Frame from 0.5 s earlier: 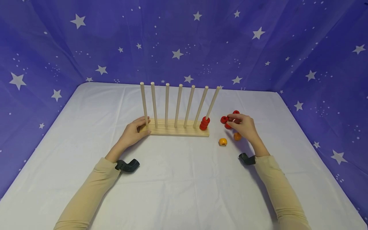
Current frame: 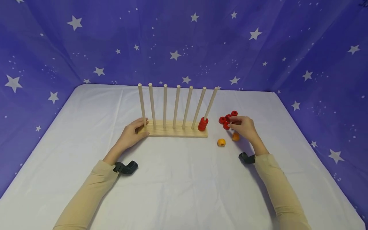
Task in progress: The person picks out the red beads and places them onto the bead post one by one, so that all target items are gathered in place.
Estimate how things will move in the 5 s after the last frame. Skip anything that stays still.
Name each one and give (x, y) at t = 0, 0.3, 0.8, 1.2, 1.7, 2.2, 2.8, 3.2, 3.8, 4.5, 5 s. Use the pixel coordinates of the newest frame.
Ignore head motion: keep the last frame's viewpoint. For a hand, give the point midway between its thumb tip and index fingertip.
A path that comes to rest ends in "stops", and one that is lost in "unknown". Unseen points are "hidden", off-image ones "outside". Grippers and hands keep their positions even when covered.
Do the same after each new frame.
red bead: (226, 126) (226, 125) (227, 126) (227, 126) (227, 116) (226, 105) (226, 95) (226, 87) (219, 86) (216, 90) (213, 98)
right hand: (229, 122) (228, 124) (227, 126) (226, 126) (227, 115) (226, 104) (226, 93) (226, 86) (217, 85) (214, 89) (211, 98)

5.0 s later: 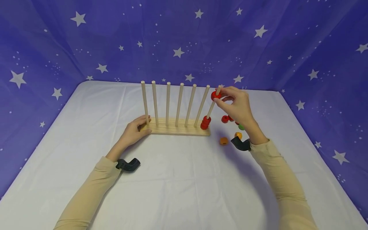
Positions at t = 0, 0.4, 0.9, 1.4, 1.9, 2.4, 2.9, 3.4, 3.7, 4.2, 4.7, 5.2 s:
red bead: (216, 96) (214, 102) (211, 110) (208, 114) stops
right hand: (214, 96) (212, 101) (209, 110) (207, 115) (207, 117) (209, 117) (218, 116) (227, 114) (227, 115) (226, 116) (225, 118) (224, 120)

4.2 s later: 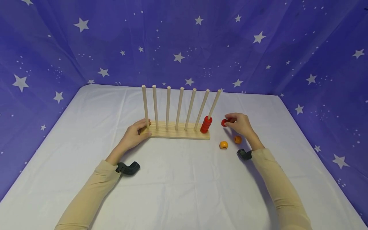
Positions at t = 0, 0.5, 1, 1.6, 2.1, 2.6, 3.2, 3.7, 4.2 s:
red bead: (224, 123) (224, 122) (224, 124) (224, 122) (224, 114) (226, 104) (229, 93) (226, 87) (223, 89)
right hand: (226, 120) (225, 121) (224, 123) (224, 122) (222, 113) (225, 103) (227, 91) (224, 86) (220, 87)

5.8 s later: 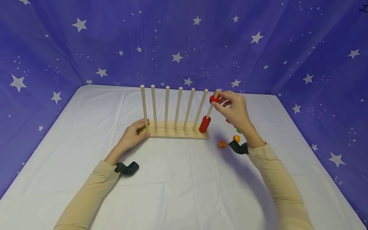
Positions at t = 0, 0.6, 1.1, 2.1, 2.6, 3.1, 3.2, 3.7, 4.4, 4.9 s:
red bead: (214, 100) (210, 111) (209, 115) stops
right hand: (212, 99) (208, 111) (207, 115) (212, 117) (222, 115) (231, 116) (233, 116) (237, 119) stops

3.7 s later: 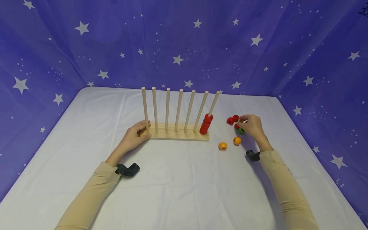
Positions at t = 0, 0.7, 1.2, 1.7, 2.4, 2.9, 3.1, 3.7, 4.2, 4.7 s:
red bead: (237, 126) (238, 126) (238, 124) (238, 114) (235, 103) (233, 97) (232, 94) (229, 89) (221, 88) (218, 90)
right hand: (238, 121) (237, 125) (237, 123) (237, 113) (235, 102) (232, 95) (231, 93) (228, 88) (221, 88) (218, 89)

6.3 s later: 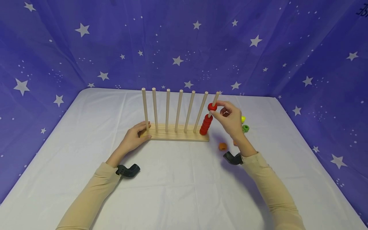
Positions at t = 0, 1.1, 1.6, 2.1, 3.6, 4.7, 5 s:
red bead: (212, 107) (210, 115) stops
right hand: (212, 107) (211, 115) (215, 117) (226, 114) (232, 118) (228, 124) (229, 124)

